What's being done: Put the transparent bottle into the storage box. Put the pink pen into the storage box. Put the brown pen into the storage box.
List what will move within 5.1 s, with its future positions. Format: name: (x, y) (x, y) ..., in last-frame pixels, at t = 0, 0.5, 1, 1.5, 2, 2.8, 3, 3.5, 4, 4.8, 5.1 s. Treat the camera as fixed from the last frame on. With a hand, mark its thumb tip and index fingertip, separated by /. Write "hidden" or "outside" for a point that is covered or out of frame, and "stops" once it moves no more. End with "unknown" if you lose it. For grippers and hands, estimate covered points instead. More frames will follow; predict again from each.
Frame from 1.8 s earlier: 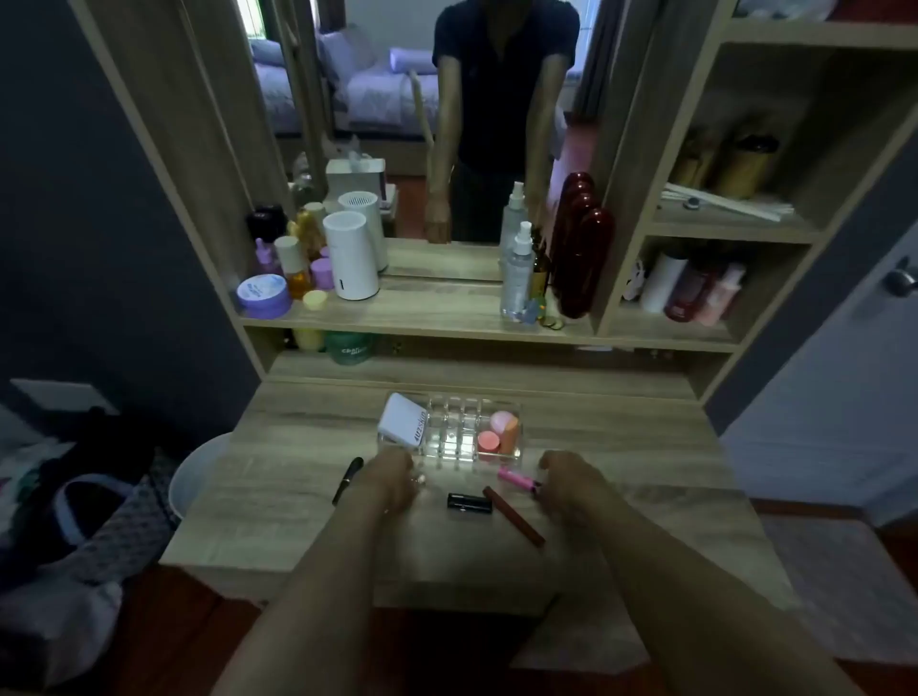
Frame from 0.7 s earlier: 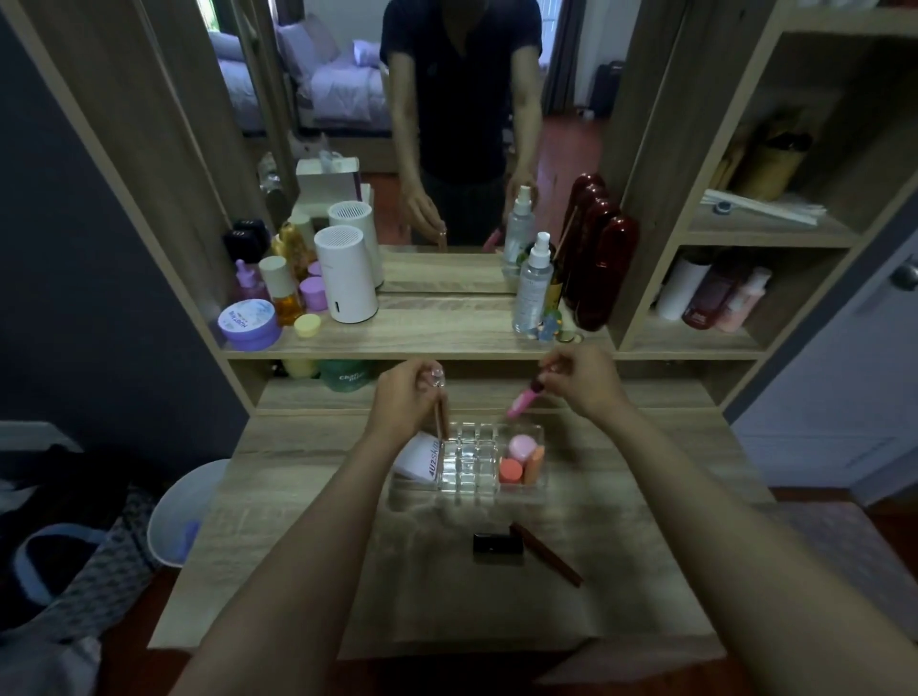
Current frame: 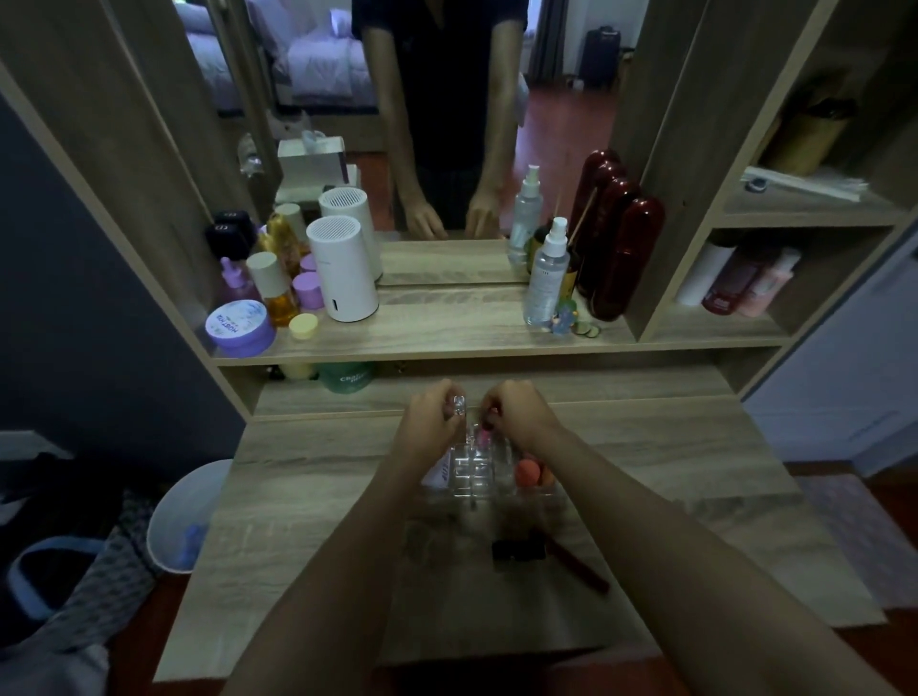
long brown cosmetic pen: (571, 561) (571, 561) (579, 562) (587, 563) (599, 563) (575, 408) (538, 397) (505, 422) stops
slim black bullet-shaped tube: (376, 544) (376, 544) (376, 544) (376, 544) (376, 544) (376, 544) (376, 544) (376, 544) (376, 544) (398, 549) (420, 542)
left hand: (456, 414)/(462, 397) (464, 414)/(459, 389) (451, 423)/(437, 394) (442, 427)/(427, 396) (443, 423)/(429, 391) (365, 446)/(372, 443) (376, 476)/(388, 475) (390, 498)/(396, 483) (388, 510)/(377, 504) (409, 537)/(409, 536) (422, 522)/(412, 529)
right hand: (494, 413)/(485, 415) (514, 413)/(507, 391) (545, 538)/(522, 521) (568, 533)/(554, 515) (575, 538)/(572, 505) (592, 395)/(583, 389) (549, 387)/(546, 378) (518, 405)/(509, 406) (518, 421)/(507, 413) (532, 546)/(523, 533) (538, 554)/(535, 543)

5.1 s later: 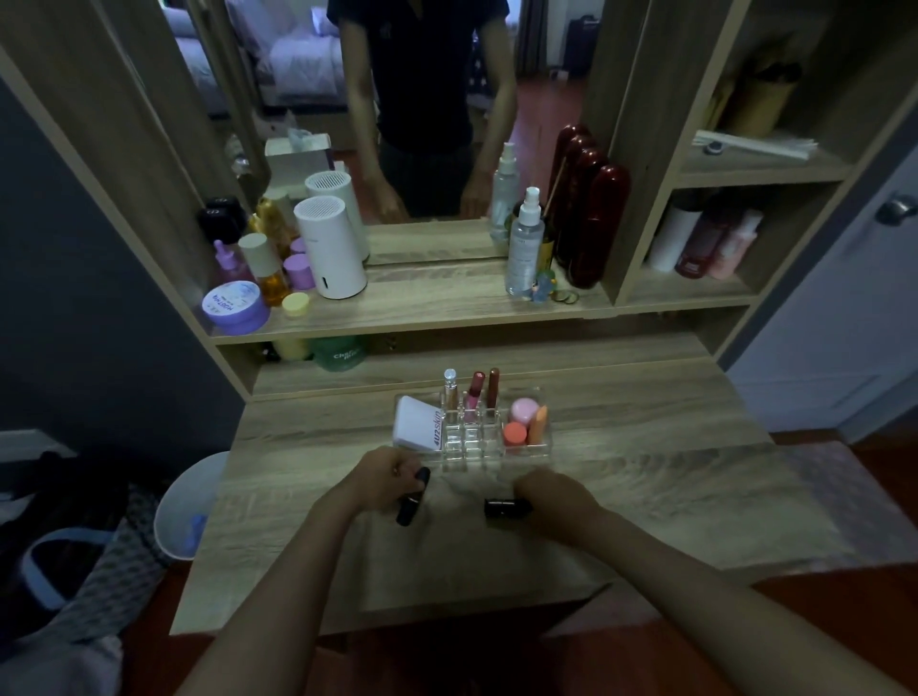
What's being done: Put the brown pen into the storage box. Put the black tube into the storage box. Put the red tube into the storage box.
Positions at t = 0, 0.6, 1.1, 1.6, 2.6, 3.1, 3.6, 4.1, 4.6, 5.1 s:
slim black bullet-shaped tube: (413, 497) (436, 399) (443, 402) (449, 409) stops
dark rectangular lipstick tube: (508, 508) (487, 407) (474, 403) (470, 413) stops
left hand: (415, 482)/(406, 486) (431, 394)/(430, 386) (435, 400)/(437, 387) (444, 413)/(449, 401) (458, 368)/(454, 348) (480, 371)/(480, 369) (476, 376)/(473, 372) (473, 376)/(474, 371) (413, 360)/(415, 356) (436, 419)/(440, 413)
right hand: (525, 506)/(523, 498) (501, 395)/(495, 387) (486, 391)/(473, 382) (480, 404)/(471, 399) (507, 358)/(502, 358) (498, 378)/(493, 371) (496, 380)/(494, 371) (493, 384)/(490, 367) (493, 368)/(501, 369) (479, 414)/(484, 411)

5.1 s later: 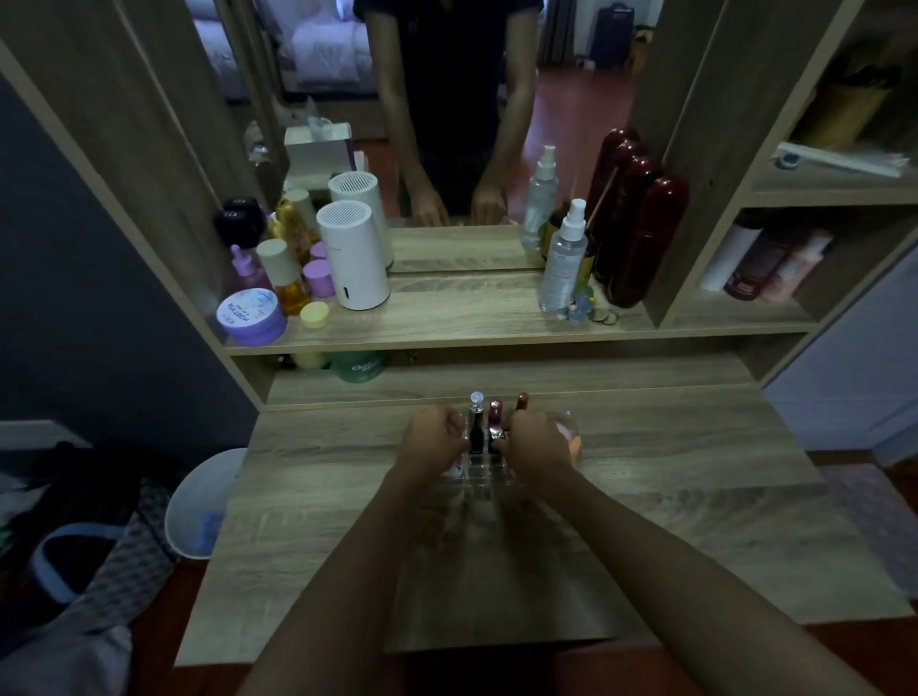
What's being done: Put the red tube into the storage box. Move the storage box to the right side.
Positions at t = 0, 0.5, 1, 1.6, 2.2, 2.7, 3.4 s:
clear acrylic storage box: (488, 458) (488, 458) (488, 458) (498, 453) (504, 452) (586, 449) (704, 438)
slim transparent bottle with silver cap: (476, 406) (476, 406) (476, 406) (474, 406) (482, 407) (561, 405) (673, 397)
pink lip gloss pen: (495, 415) (495, 415) (495, 415) (495, 415) (503, 414) (588, 410) (707, 400)
long brown cosmetic pen: (521, 405) (521, 405) (521, 405) (520, 417) (529, 414) (620, 408) (752, 399)
slim black bullet-shaped tube: (476, 435) (476, 435) (476, 435) (476, 433) (483, 434) (565, 430) (678, 421)
dark rectangular lipstick tube: (495, 439) (495, 439) (495, 439) (497, 440) (504, 440) (586, 435) (705, 425)
left hand: (459, 443)/(464, 438) (461, 442)/(461, 432) (382, 409)/(392, 406) (404, 468)/(415, 476) (418, 470)/(424, 460) (509, 462)/(509, 454) (625, 455)/(624, 448)
right hand: (505, 439)/(511, 436) (504, 437)/(507, 436) (606, 385)/(602, 391) (592, 466)/(589, 478) (584, 455)/(583, 474) (670, 458)/(668, 461) (780, 437)/(779, 442)

